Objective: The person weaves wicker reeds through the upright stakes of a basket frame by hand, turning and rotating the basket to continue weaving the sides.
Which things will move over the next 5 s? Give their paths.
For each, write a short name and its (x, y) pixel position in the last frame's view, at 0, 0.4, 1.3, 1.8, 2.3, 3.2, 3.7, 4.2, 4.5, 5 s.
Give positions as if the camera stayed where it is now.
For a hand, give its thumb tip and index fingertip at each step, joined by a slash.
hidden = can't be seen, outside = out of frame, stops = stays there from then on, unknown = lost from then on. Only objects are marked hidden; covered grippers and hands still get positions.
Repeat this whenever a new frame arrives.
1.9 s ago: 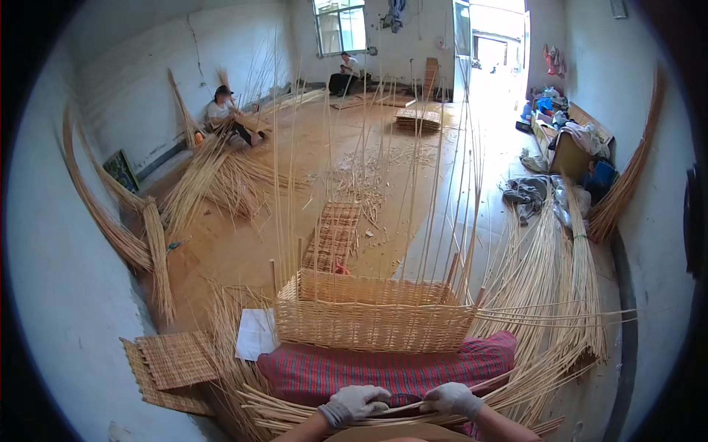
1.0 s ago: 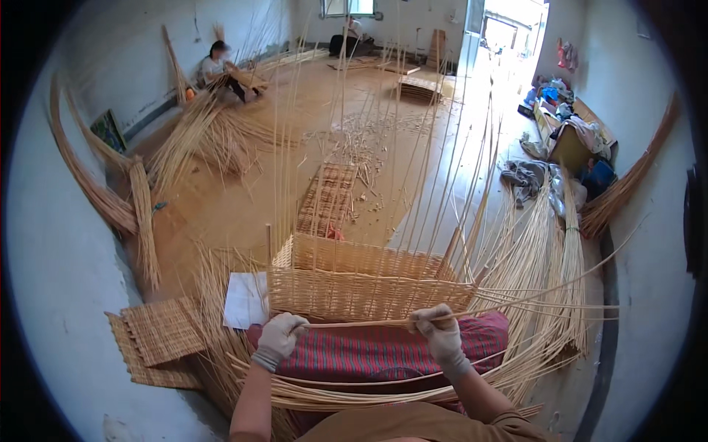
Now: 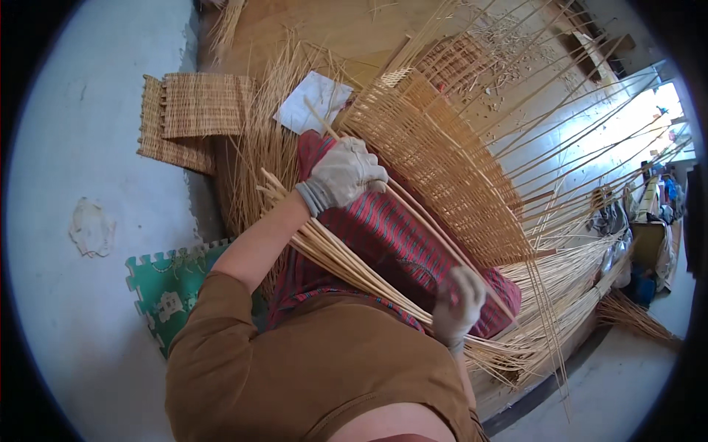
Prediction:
rectangular wicker basket with upright stakes: (434, 171) (434, 171) (446, 167) (447, 165) (449, 164) (437, 164) (442, 165) (435, 160) (434, 163) (437, 168)
long wicker reed: (426, 223) (501, 186) (500, 202) (503, 86) (492, 188) (515, 190) (515, 214) (533, 243) (549, 190) (545, 272)
left hand: (378, 189)/(379, 183) (395, 123)/(405, 115) (433, 115)/(423, 113) (443, 118)/(430, 123) (454, 121)/(438, 110) (459, 157)/(454, 157) (478, 158)/(461, 154) (498, 175)/(487, 171) (498, 186)/(482, 187) (520, 216)/(511, 211)
right hand: (450, 277)/(456, 270) (520, 226)/(534, 216) (488, 185)/(492, 188) (507, 74)/(533, 56) (500, 189)/(494, 182) (511, 182)/(520, 174) (519, 214)/(520, 209) (530, 229)/(532, 230) (551, 197)/(570, 192) (551, 251)/(557, 252)

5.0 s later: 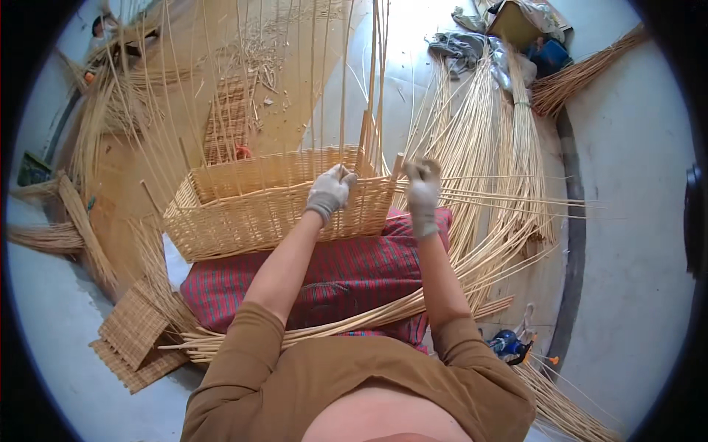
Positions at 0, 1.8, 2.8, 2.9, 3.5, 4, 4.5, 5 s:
rectangular wicker basket with upright stakes: (282, 206) (249, 208) (245, 208) (248, 206) (258, 206) (263, 206) (265, 206) (269, 205)
long wicker reed: hidden (277, 193) (187, 131) (189, 123) (271, 215) (293, 154) (317, 182) (342, 164)
left hand: (350, 171)/(343, 174) (185, 226)/(173, 214) (199, 202)/(197, 207) (199, 197)/(198, 207) (206, 196)/(195, 210) (240, 193)/(238, 203) (244, 183)/(234, 193) (281, 186)/(279, 192)
right hand: (402, 160)/(409, 153) (273, 191)/(276, 190) (188, 137)/(183, 123) (183, 126)/(183, 97) (253, 206)/(247, 209) (278, 156)/(281, 148) (328, 177)/(321, 174) (331, 160)/(335, 150)

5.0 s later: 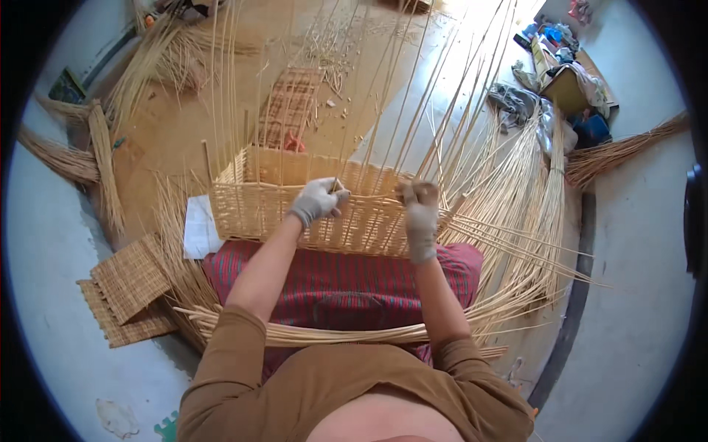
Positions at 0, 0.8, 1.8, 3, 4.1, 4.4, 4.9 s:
rectangular wicker basket with upright stakes: (327, 204) (341, 208) (338, 211) (320, 203) (308, 203) (304, 201) (299, 202)
long wicker reed: (412, 188) (462, 220) (480, 188) hidden hidden hidden hidden
long wicker reed: hidden hidden hidden (324, 251) (269, 325) (270, 318) (314, 189)
left hand: (346, 189)/(341, 195) (374, 168)/(360, 160) (433, 205)/(429, 209) (226, 233)/(226, 223) (212, 162)/(229, 169) (200, 149)/(222, 174) (191, 150)/(220, 174)
right hand: (403, 181)/(410, 173) (450, 212)/(449, 211) (474, 187)/(488, 176) (340, 247)/(315, 244) (189, 270)/(183, 261) (203, 263)/(203, 264) (302, 185)/(309, 185)

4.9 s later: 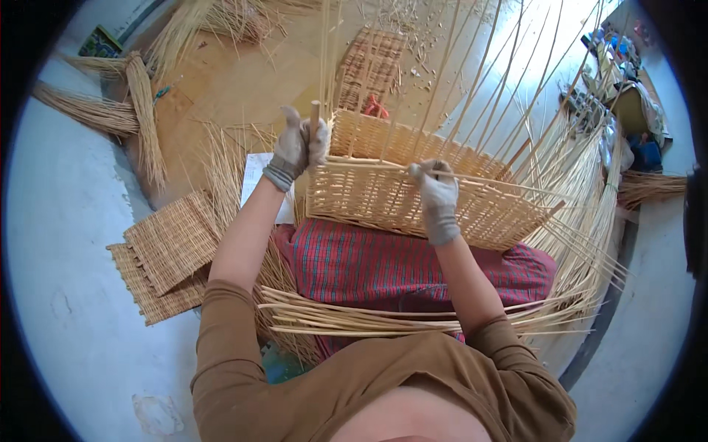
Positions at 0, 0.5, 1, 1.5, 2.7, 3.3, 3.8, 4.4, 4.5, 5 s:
rectangular wicker basket with upright stakes: (420, 186) (416, 185) (414, 184) (427, 186) (434, 187) (433, 191) (428, 194) (436, 192) (445, 194) (449, 193)
long wicker reed: (437, 173) (436, 166) (432, 162) (471, 184) (516, 154) (520, 138) (535, 133) (548, 239) (560, 252) hidden
left hand: (284, 103)/(320, 137) (331, 164)/(323, 144) (328, 152)/(319, 144) (367, 145)/(358, 135) (441, 162)/(428, 170) (475, 173)/(465, 182) (467, 174)/(461, 182) (505, 195)/(500, 189) (510, 194)/(502, 193) (485, 191)/(483, 168)
right hand: (415, 165)/(423, 166) (415, 159)/(422, 144) (426, 154)/(432, 137) (462, 176)/(471, 169) (516, 151)/(532, 132) (530, 146)/(546, 128) (521, 158)/(542, 138) (567, 194)/(580, 183) (564, 164)/(573, 145) (474, 238)/(469, 229)

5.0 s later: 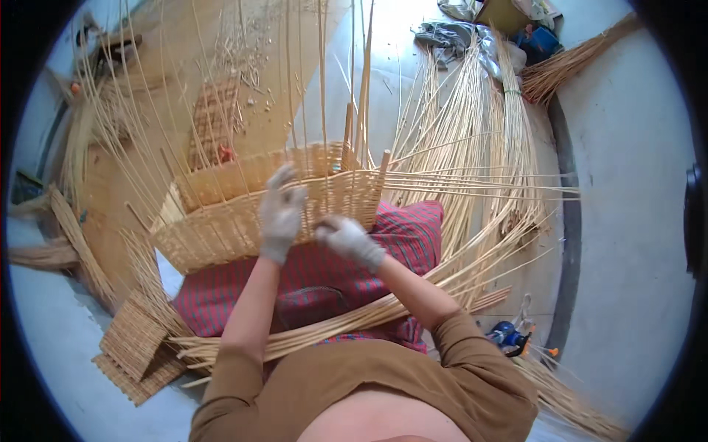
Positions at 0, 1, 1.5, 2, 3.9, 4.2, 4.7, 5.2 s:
rectangular wicker basket with upright stakes: (265, 210) (265, 216) (270, 222) (277, 235) (272, 221) (263, 227) (263, 227) (269, 219)
long wicker reed: hidden hidden hidden hidden hidden (302, 328) (322, 278) (406, 176)
left hand: (294, 191)/(280, 171) (289, 259)/(291, 247) (321, 283)/(314, 246) (282, 250)/(281, 232) (235, 275)/(217, 255) (298, 331)/(294, 324) (283, 289)/(289, 280) (286, 231)/(264, 203)
right hand: (320, 234)/(316, 227) (315, 204)/(299, 201) (345, 231)/(317, 235) (366, 238)/(355, 228) (336, 194)/(324, 179) (340, 214)/(337, 189) (367, 266)/(358, 261) (412, 167)/(413, 162)

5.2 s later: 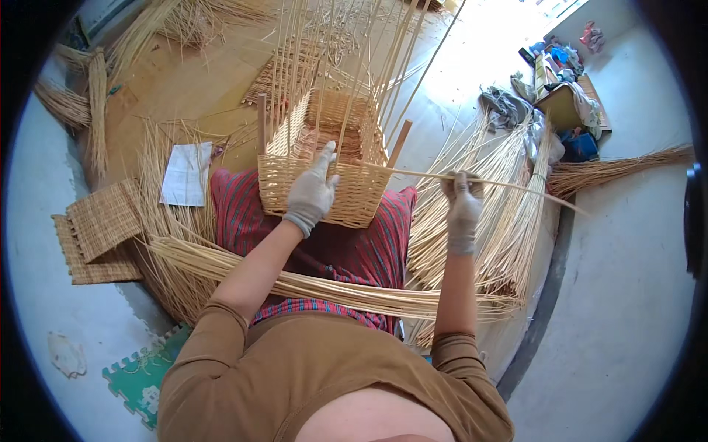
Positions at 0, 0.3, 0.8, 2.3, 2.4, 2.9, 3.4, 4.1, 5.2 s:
rectangular wicker basket with upright stakes: (326, 160) (331, 160) (322, 157) (343, 167) (328, 160) (310, 153) (327, 155) stops
long wicker reed: (454, 178) (472, 167) (421, 127) (301, 187) (272, 165) hidden hidden hidden hidden
long wicker reed: hidden hidden hidden hidden hidden hidden (323, 278) (348, 213) (423, 232)
left hand: (334, 177)/(332, 145) (346, 158)/(346, 138) (370, 160)/(363, 163) (352, 159)/(353, 144) (307, 145)/(314, 140) (455, 152)/(457, 113) (314, 284)/(312, 274) (277, 213)/(274, 209) (295, 226)/(299, 223)
right hand: (458, 175)/(459, 173) (438, 166)/(436, 164) (419, 134)/(422, 127) (405, 149)/(411, 135) (373, 160)/(387, 143) (374, 151)/(388, 144) (352, 237)/(355, 224) (390, 228)/(391, 222) (375, 228)/(376, 222)

